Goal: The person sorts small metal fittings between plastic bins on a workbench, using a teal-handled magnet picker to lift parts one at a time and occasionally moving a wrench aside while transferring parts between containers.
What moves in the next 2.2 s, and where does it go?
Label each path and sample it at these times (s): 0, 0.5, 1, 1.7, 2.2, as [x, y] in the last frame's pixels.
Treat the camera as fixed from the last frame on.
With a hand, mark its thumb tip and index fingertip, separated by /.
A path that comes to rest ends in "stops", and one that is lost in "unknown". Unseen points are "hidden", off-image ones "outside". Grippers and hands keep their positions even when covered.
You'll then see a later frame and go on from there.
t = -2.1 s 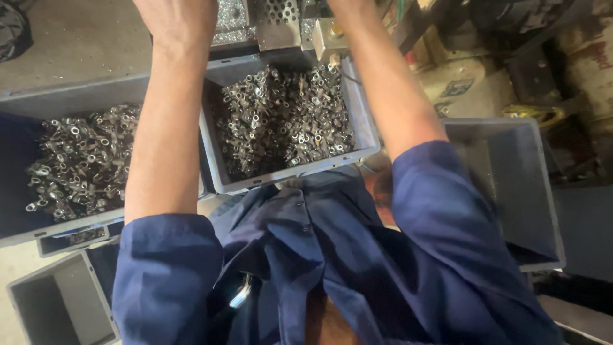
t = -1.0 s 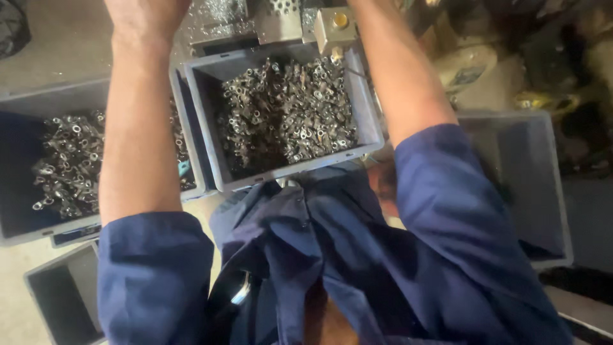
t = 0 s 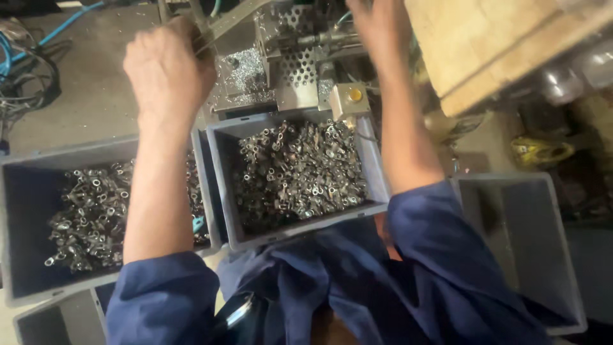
large open-end steel wrench: [228, 21] [243, 21] [242, 20] stops
slim bent steel wrench: hidden [321, 35] [321, 38] [320, 26] [330, 3]
left hand: [192, 47]/[194, 43] [220, 48]/[219, 44] [216, 46]/[213, 42] [220, 55]/[214, 46] [214, 40]/[209, 40]
right hand: outside [324, 59]/[337, 42] [321, 58]/[332, 43] [323, 49]/[334, 31] [339, 17]/[350, 7]

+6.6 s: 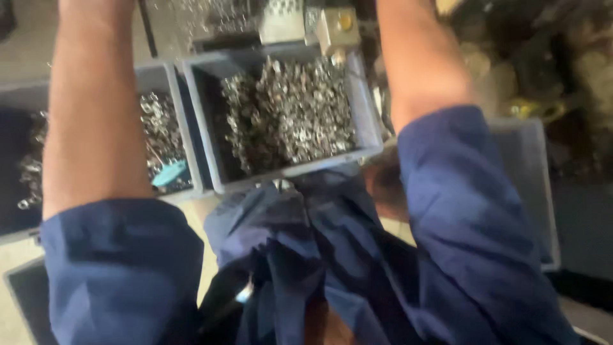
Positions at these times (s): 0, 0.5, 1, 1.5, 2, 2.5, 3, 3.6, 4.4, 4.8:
large open-end steel wrench: hidden hidden [176, 75] [167, 111] [106, 63] [131, 24] hidden hidden [90, 37] [90, 37]
slim bent steel wrench: hidden hidden [303, 32] [192, 113] [152, 80] [147, 52] hidden hidden [137, 38] [137, 38]

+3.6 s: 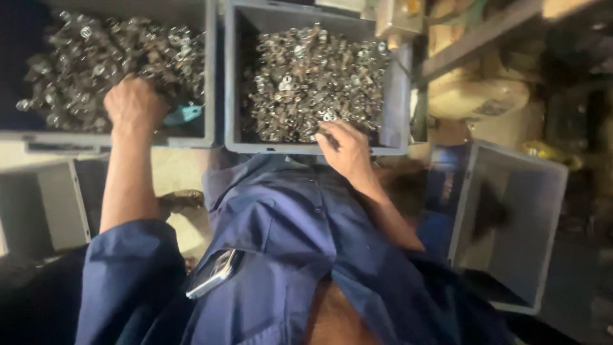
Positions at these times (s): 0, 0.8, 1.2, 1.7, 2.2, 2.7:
left hand: [150, 95]/[146, 95] [158, 97]/[143, 101] [201, 89]/[196, 83] [290, 115]/[289, 104] [267, 102]/[261, 98] [269, 105]/[263, 95]
right hand: [319, 135]/[322, 124] [316, 139]/[320, 127] [302, 136]/[298, 125] [313, 104]/[308, 95] [325, 91]/[320, 82] [324, 99]/[319, 86]

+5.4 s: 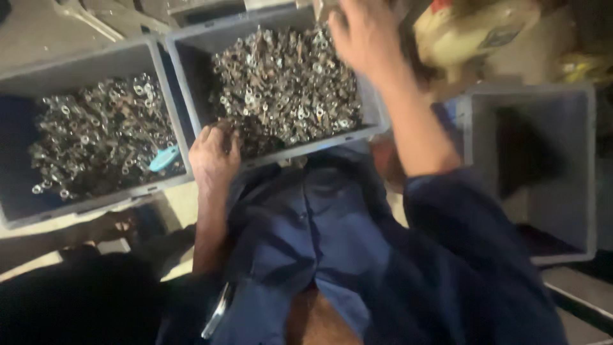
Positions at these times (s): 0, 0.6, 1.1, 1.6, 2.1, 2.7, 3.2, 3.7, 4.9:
small metal fitting: hidden hidden hidden hidden hidden hidden [325, 97] [260, 42] hidden
handful of metal fittings: hidden hidden [90, 141] [74, 146] [71, 146] [67, 143] [93, 165] stops
left hand: [235, 132]/[228, 125] [178, 123]/[170, 118] [98, 149]/[94, 144] [94, 138]/[85, 146] [80, 144]/[83, 150] [67, 138]/[77, 140] [103, 157]/[95, 160] [93, 160]/[94, 160] [99, 161]/[91, 159]

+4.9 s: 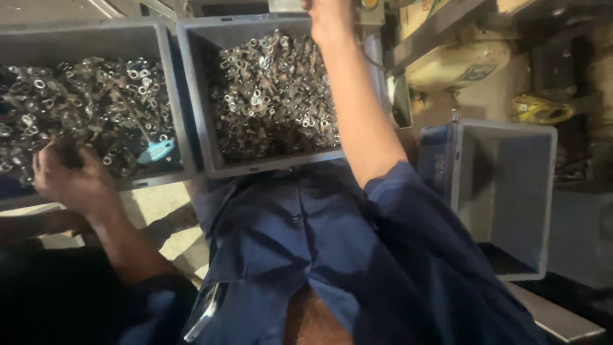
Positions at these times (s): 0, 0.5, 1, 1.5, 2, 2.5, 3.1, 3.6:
small metal fitting: hidden hidden hidden [286, 30] [196, 72] [118, 259] [204, 75] [246, 73]
handful of metal fittings: [67, 154] [64, 153] [77, 141] [81, 130] [73, 122] [74, 133] [75, 143] [77, 148]
left hand: [79, 148]/[69, 145] [78, 156]/[66, 146] [91, 134]/[74, 132] [90, 125]/[77, 122] [84, 121]/[64, 118] [88, 128]/[72, 125] [71, 139]/[76, 136] [64, 147]/[78, 145]

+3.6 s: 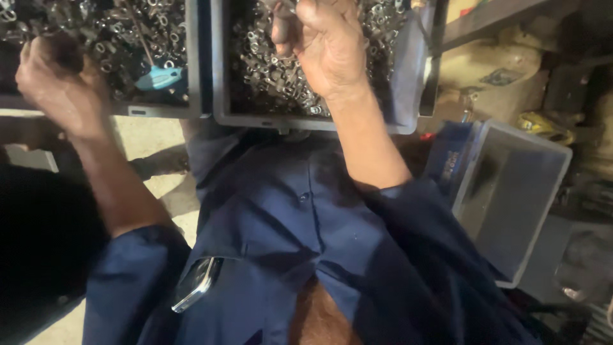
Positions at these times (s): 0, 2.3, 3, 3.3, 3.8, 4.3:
small metal fitting: [285, 5] hidden [351, 46] [351, 61] [289, 80] [319, 47]
handful of metal fittings: [65, 55] hidden [87, 35] [85, 40] [236, 53] hidden
left hand: [50, 50]/[67, 52] [92, 41]/[73, 28] [90, 30]/[83, 28] [91, 35]/[83, 28] [237, 45]/[235, 37] [264, 76]/[258, 68]
right hand: [307, 6]/[285, 4] [342, 36]/[344, 4] [349, 55]/[348, 57] [345, 66]/[345, 63] [308, 70]/[292, 69] [328, 59]/[324, 39]

